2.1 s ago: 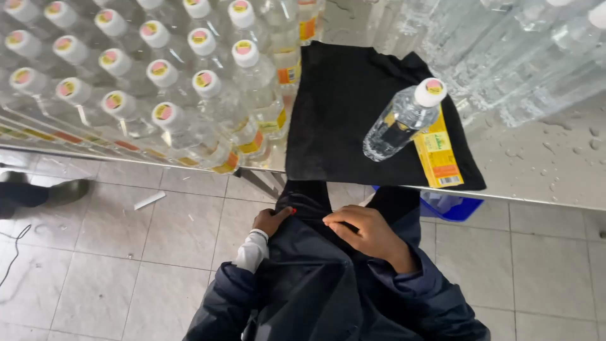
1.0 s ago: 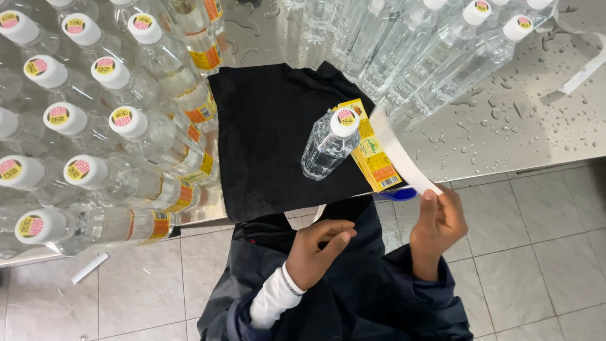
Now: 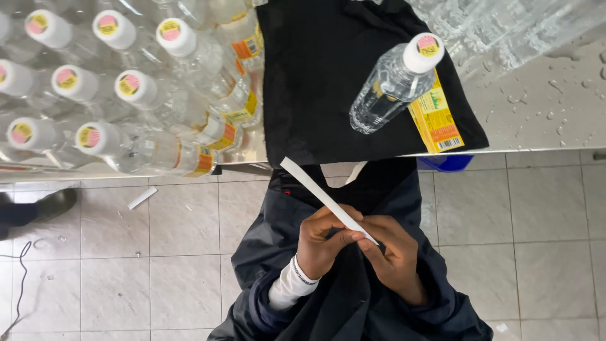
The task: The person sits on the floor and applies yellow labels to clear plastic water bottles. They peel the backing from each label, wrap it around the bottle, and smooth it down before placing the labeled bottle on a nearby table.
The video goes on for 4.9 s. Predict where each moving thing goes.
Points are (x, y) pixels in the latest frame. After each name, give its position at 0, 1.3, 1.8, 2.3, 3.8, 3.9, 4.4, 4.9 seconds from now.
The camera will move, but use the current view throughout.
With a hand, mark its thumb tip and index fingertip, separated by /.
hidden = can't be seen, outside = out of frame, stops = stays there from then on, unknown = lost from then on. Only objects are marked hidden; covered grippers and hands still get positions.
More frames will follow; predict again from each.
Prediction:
clear plastic water bottle: (393, 85) (393, 85) (393, 85) (393, 85) (393, 85) (393, 85) (393, 85) (391, 72)
yellow bottle label: (328, 201) (360, 224) (351, 209) (348, 220) (391, 199) (373, 199) (344, 213) (344, 238)
white label backing paper: (328, 201) (360, 224) (351, 210) (348, 220) (436, 183) hidden hidden hidden
left hand: (361, 233)/(362, 230) (340, 213)/(337, 200) (365, 211)/(349, 204) (357, 216)/(348, 212) (357, 221)/(359, 214) (354, 228)/(353, 216) (320, 234)/(322, 224) (333, 258)/(336, 248)
right hand: (361, 240)/(354, 225) (466, 158)/(466, 160) (366, 208)/(360, 192) (364, 212)/(362, 199) (456, 170)/(457, 168) (469, 160)/(471, 159) (401, 199)/(397, 205) (377, 76)/(442, 20)

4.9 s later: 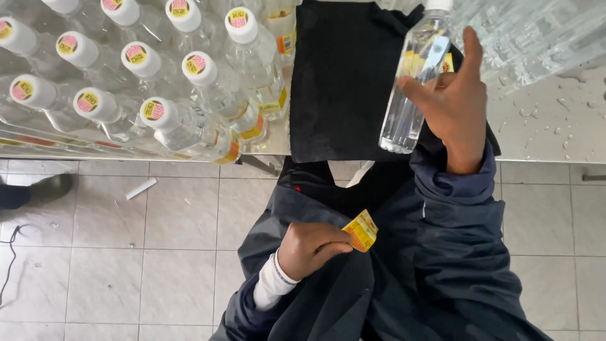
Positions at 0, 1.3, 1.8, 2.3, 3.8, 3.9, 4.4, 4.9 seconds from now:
clear plastic water bottle: (415, 78) (387, 90) (387, 90) (387, 90) (387, 90) (387, 90) (389, 89) (421, 61)
yellow bottle label: (361, 231) (370, 237) (371, 218) (406, 130) (397, 120) (385, 122) (393, 118) (404, 108)
left hand: (349, 250)/(351, 241) (372, 221)/(400, 187) (360, 236)/(358, 208) (343, 139)/(340, 137) (346, 125)/(337, 131) (340, 127)/(330, 129) (344, 121)/(335, 127) (369, 175)/(367, 160)
right hand: (405, 80)/(469, 32) (364, 224)/(384, 179) (397, 225)/(425, 196) (474, 136)/(502, 133) (459, 130)/(475, 126) (472, 135)/(489, 122) (378, 60)/(420, 13) (415, 35)/outside

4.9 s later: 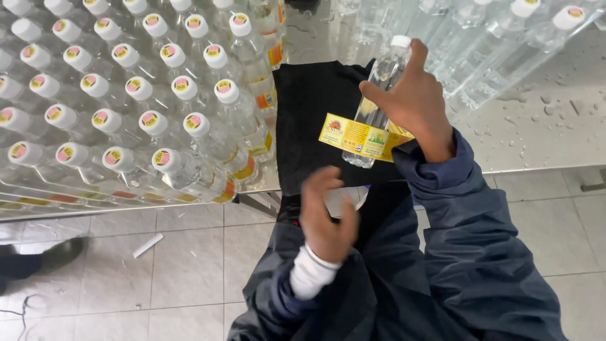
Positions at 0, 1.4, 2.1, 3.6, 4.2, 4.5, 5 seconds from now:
clear plastic water bottle: (377, 102) (324, 206) (366, 120) hidden hidden hidden hidden
clear plastic water bottle: hidden hidden hidden (417, 24) (417, 24) (408, 25) (335, 87)
left hand: (343, 196)/(339, 183) (364, 204)/(325, 174) (367, 139)/(332, 87) (424, 51)/(406, 3) (421, 41)/outside (423, 37)/(395, 2) (348, 71)/(331, 62)
right hand: (364, 84)/(414, 43) (342, 208)/(365, 176) (344, 161)/(353, 145) (367, 219)/(396, 205) (396, 215)/(397, 219) (409, 212)/(409, 214) (438, 200)/(441, 195)

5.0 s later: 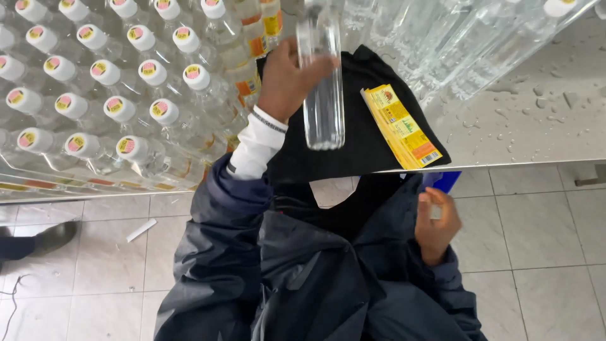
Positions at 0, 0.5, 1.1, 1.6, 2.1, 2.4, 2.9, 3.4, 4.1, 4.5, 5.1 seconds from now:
clear plastic water bottle: (322, 76) (326, 124) (316, 121) (316, 121) (346, 116) (298, 117) (276, 120) (328, 126) (318, 122) stops
yellow bottle label: (404, 126) (402, 130) (366, 141) (436, 120) (438, 137) (417, 134) (427, 137) (416, 142) (400, 147) (373, 141) (326, 146)
white label backing paper: hidden hidden (368, 143) (440, 123) (440, 139) (418, 136) (428, 139) (416, 144) (399, 148) (373, 142) (326, 150)
left hand: (335, 60)/(319, 49) (335, 101)/(305, 93) (375, 183)/(376, 182) (335, 157)/(305, 132) (357, 148)/(349, 136) (305, 149)/(299, 139) (276, 125)/(266, 100) (336, 138)/(299, 107) (341, 156)/(316, 111) (375, 199)/(370, 189) (361, 186)/(359, 187)
right hand: (425, 195)/(429, 191) (422, 172)/(422, 161) (391, 191)/(404, 185) (433, 175)/(450, 174) (442, 182)/(452, 184) (425, 176)/(435, 179) (436, 182)/(446, 181) (429, 187)/(439, 186) (412, 184)/(425, 182) (392, 182)/(406, 176) (359, 197)/(367, 174)

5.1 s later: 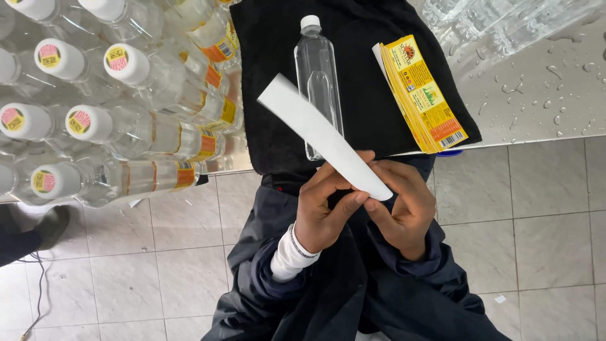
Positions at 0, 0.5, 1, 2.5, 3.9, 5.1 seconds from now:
yellow bottle label: (324, 138) (326, 145) (312, 161) (393, 212) (451, 199) (393, 225)
white label backing paper: (324, 138) (339, 160) (312, 161) (411, 235) (487, 198) hidden
left hand: (369, 190)/(367, 189) (361, 189)/(358, 184) (370, 196)/(371, 183) (406, 265)/(420, 258) (422, 231)/(436, 220) (390, 259)/(384, 254)
right hand: (366, 196)/(376, 165) (368, 195)/(378, 178) (377, 195)/(374, 183) (422, 295)/(412, 236) (517, 195)/(472, 185) (378, 244)/(391, 187)

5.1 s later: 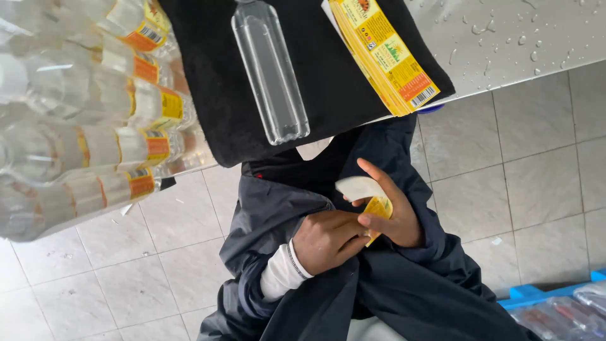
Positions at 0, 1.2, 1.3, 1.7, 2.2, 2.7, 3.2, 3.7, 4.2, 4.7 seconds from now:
yellow bottle label: (371, 201) (310, 153) (297, 128) (286, 114) (288, 113) (294, 114) (291, 115) (289, 117) (289, 114) (285, 108)
left hand: (371, 237)/(366, 233) (248, 166)/(247, 158) (240, 142)/(241, 141) (235, 126)/(240, 130) (238, 123)/(241, 129) (233, 126)/(238, 132) (236, 126)/(245, 128) (236, 129)/(244, 127) (237, 120)/(241, 129) (245, 117)/(240, 131)
right hand: (360, 222)/(366, 160) (371, 134)/(383, 111) (354, 101)/(370, 83) (334, 85)/(344, 62) (338, 87)/(351, 67) (356, 85)/(378, 65) (342, 87)/(359, 71) (340, 90)/(356, 73) (333, 89)/(356, 83) (312, 78)/(333, 42)

